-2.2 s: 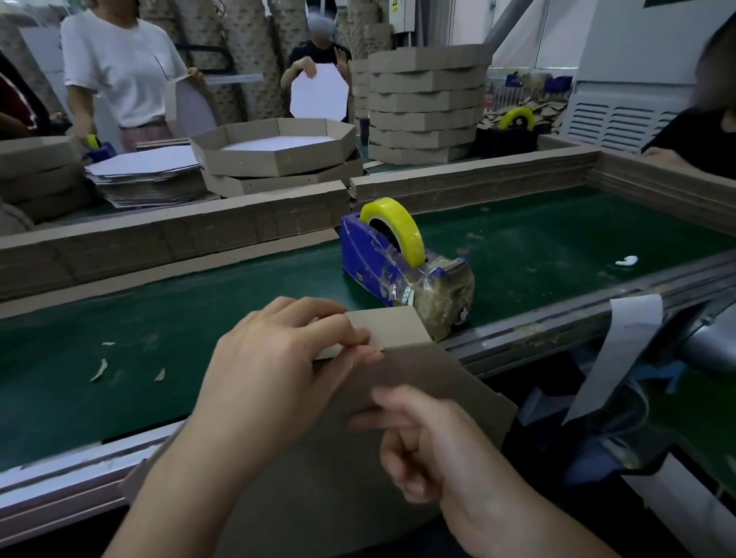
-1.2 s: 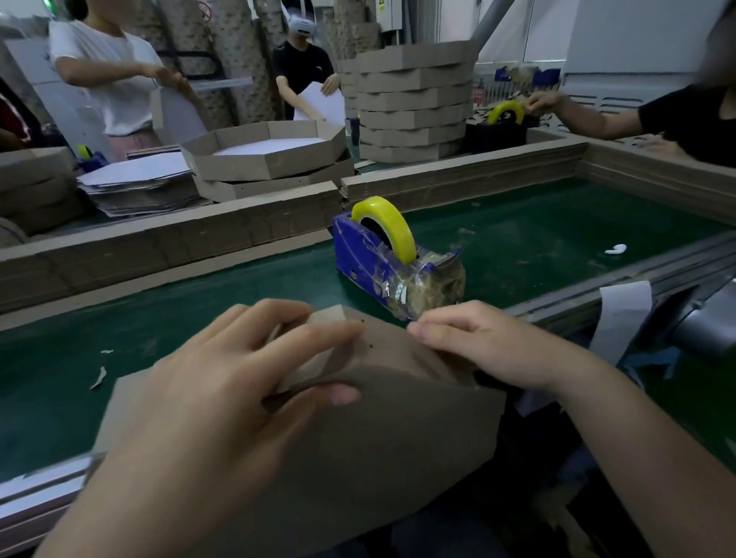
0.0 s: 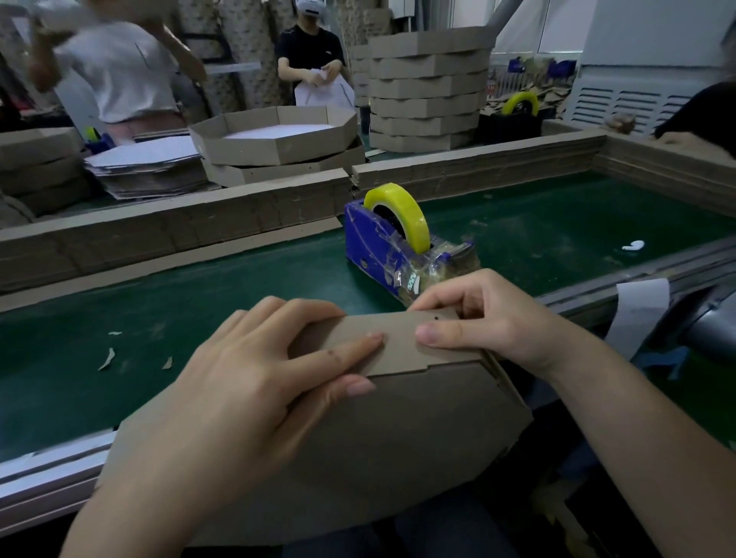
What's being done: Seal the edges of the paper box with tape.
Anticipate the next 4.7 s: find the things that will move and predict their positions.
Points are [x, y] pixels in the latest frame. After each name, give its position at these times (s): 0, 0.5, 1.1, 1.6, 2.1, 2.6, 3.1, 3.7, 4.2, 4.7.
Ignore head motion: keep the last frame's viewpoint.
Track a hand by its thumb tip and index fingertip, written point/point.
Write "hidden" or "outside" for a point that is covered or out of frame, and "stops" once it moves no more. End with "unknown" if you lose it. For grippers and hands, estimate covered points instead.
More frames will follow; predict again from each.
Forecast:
octagonal cardboard box: [339, 428] [351, 428] [356, 435] [354, 430] [355, 425] [358, 424] [355, 428] [353, 435] [348, 434] [348, 440]
piece of clear tape: hidden hidden hidden hidden [447, 229] [467, 253] [486, 288] [382, 342] [383, 339] [378, 351]
left hand: [359, 369]/[375, 332] [338, 368]/[361, 334] [363, 366]/[383, 334] [362, 361]/[382, 330] [363, 353]/[383, 325] [368, 353]/[389, 323] [373, 352]/[390, 325] [376, 356]/[375, 349] [368, 359]/[367, 344] [369, 343]/[396, 331]
right hand: [414, 338]/[401, 334] [391, 332]/[381, 330] [439, 250]/[420, 262] [442, 242]/[443, 247] [457, 240]/[461, 244] [485, 261]/[505, 269] [490, 280]/[507, 296] [392, 347]/[377, 359] [397, 352]/[371, 376] [378, 369]/[367, 390]

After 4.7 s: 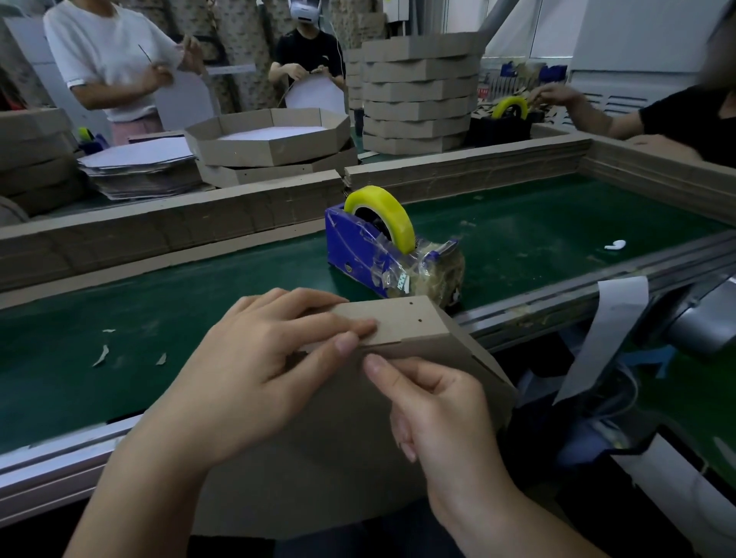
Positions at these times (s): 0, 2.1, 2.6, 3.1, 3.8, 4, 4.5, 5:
octagonal cardboard box: [333, 426] [382, 378] [383, 421] [356, 428] [350, 413] [345, 411] [339, 410] [336, 401]
right hand: [363, 360]/[353, 380] [476, 287]/[442, 272] [434, 315]/[412, 295] [362, 321]/[340, 299] [368, 298]/[352, 296] [375, 279]/[363, 281] [419, 239]/[419, 252] [432, 224]/[436, 235]

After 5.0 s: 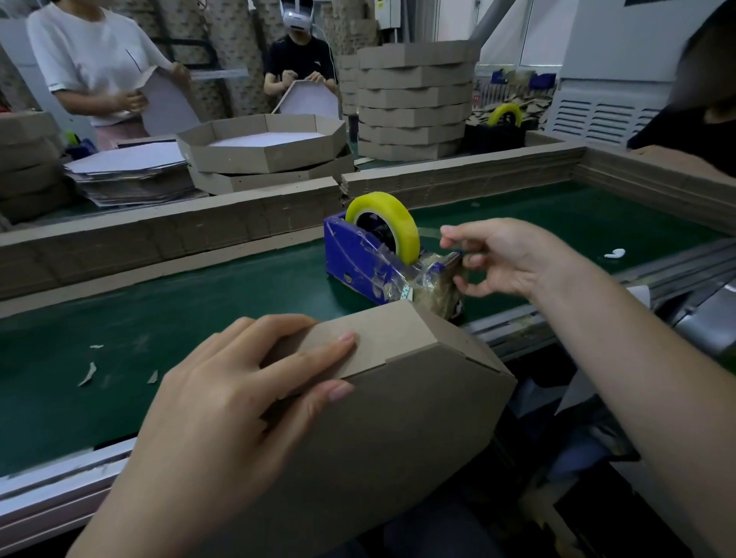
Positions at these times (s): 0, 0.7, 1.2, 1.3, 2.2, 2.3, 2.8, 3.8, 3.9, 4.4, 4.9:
octagonal cardboard box: [345, 428] [350, 421] [352, 423] [354, 423] [355, 436] [354, 435] [357, 439] [333, 448] [333, 450] [352, 428] [341, 445]
piece of clear tape: [430, 234] [442, 232] [453, 264] [453, 267] [365, 362] [364, 358] [372, 363] [351, 350] [349, 358] hidden hidden
left hand: [338, 375]/[348, 334] [337, 371]/[352, 331] [343, 369]/[355, 328] [345, 368]/[356, 327] [354, 370]/[353, 353] [352, 374]/[355, 354] [349, 386]/[369, 355] [365, 374]/[354, 359] [367, 390]/[354, 361] [373, 388]/[364, 325] [360, 387]/[376, 350]
right hand: [436, 234]/[441, 246] [459, 235]/[474, 247] [470, 269]/[489, 283] [467, 274]/[488, 287] [373, 381]/[359, 396] [376, 376]/[357, 390] [387, 368]/[367, 404] [432, 337]/[421, 346] [439, 317]/[436, 280] [448, 295]/[432, 310] [393, 326]/[390, 332]

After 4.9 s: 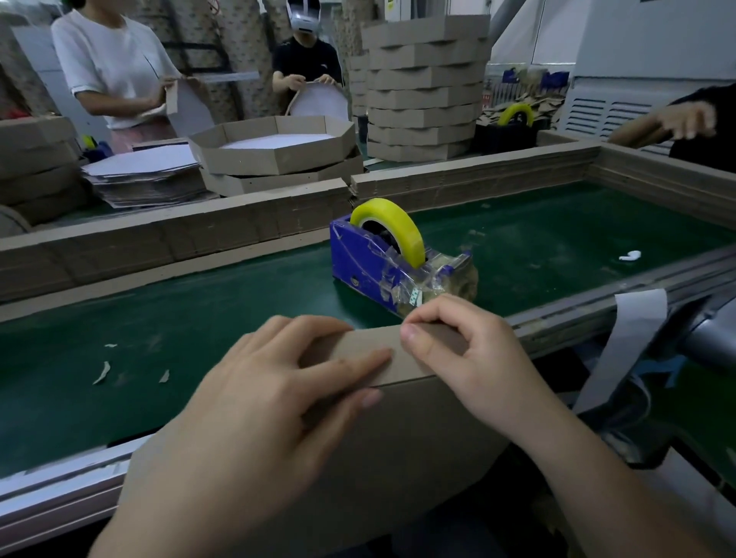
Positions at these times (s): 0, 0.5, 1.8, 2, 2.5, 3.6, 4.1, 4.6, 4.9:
octagonal cardboard box: [351, 449] [347, 441] [357, 432] [360, 430] [362, 432] [357, 439] [350, 442] [325, 449] [304, 463]
piece of clear tape: hidden hidden [467, 263] [471, 264] [487, 288] [402, 369] [385, 372] [348, 352] [325, 350]
left hand: [371, 390]/[386, 354] [379, 376]/[394, 354] [389, 366]/[399, 343] [392, 366]/[402, 343] [393, 366]/[401, 344] [372, 380]/[395, 354] [401, 353]/[372, 380] [365, 376]/[343, 361] [342, 383]/[324, 349]
right hand: [404, 329]/[401, 335] [443, 234]/[435, 258] [478, 270]/[498, 279] [485, 273]/[507, 284] [490, 286]/[503, 301] [414, 378]/[387, 405] [373, 396]/[380, 438] [408, 366]/[399, 336] [400, 313]/[385, 310]

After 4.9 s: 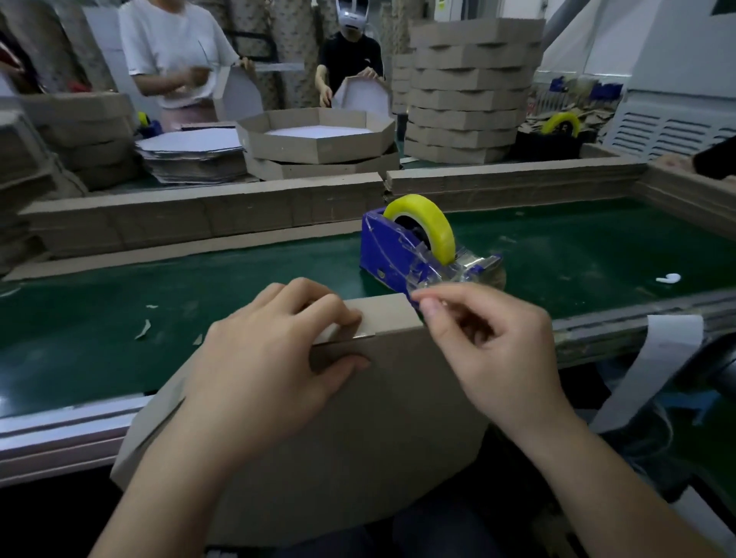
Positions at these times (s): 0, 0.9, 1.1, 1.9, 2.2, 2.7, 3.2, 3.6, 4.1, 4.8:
octagonal cardboard box: [322, 431] [348, 338] [361, 296] [367, 279] [376, 322] [452, 431] outside hidden [494, 516] [409, 467]
long cardboard strip: hidden [455, 154] [454, 143] [454, 98] [522, 56] outside hidden hidden [595, 374] [457, 357]
left hand: [364, 363]/[350, 330] [362, 259]/[343, 236] [366, 229]/[348, 203] [367, 222]/[344, 187] [388, 242]/[358, 207] [458, 335]/[410, 258] outside/[682, 295] outside/[734, 322] [385, 476]/[365, 407] [354, 413]/[359, 347]
right hand: [427, 302]/[412, 298] [424, 187]/[425, 184] [417, 184]/[419, 169] [417, 170]/[395, 142] [415, 184]/[390, 143] [631, 109]/outside unknown

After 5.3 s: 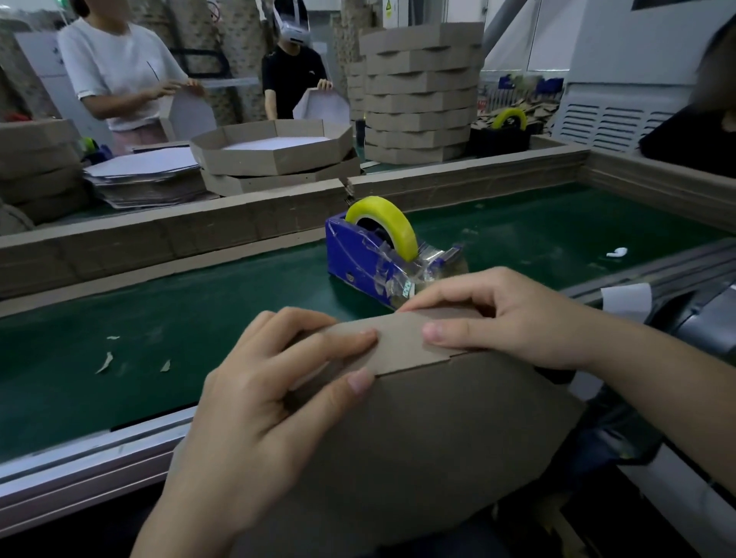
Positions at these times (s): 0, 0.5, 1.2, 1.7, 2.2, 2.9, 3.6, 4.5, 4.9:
octagonal cardboard box: [385, 443] [383, 435] [377, 415] [373, 409] [368, 406] [375, 403] [375, 406] [378, 414] [382, 416]
long cardboard strip: [443, 334] [439, 338] [442, 325] [432, 321] [429, 321] [433, 320] [432, 318] [439, 317] [443, 318]
piece of clear tape: hidden hidden hidden hidden [436, 225] [447, 233] [467, 283] [413, 326] [407, 333]
left hand: [365, 369]/[376, 328] [375, 363]/[397, 331] [386, 355]/[405, 324] [377, 352]/[393, 322] [375, 354]/[391, 321] [378, 350]/[397, 320] [379, 347]/[392, 318] [387, 350]/[391, 335] [387, 356]/[409, 330]
right hand: [415, 330]/[388, 317] [412, 321]/[386, 309] [431, 288]/[396, 301] [427, 234]/[429, 246] [446, 229]/[454, 236] [465, 243]/[485, 250] [472, 278]/[486, 296] [400, 340]/[402, 357] [424, 354]/[398, 379]

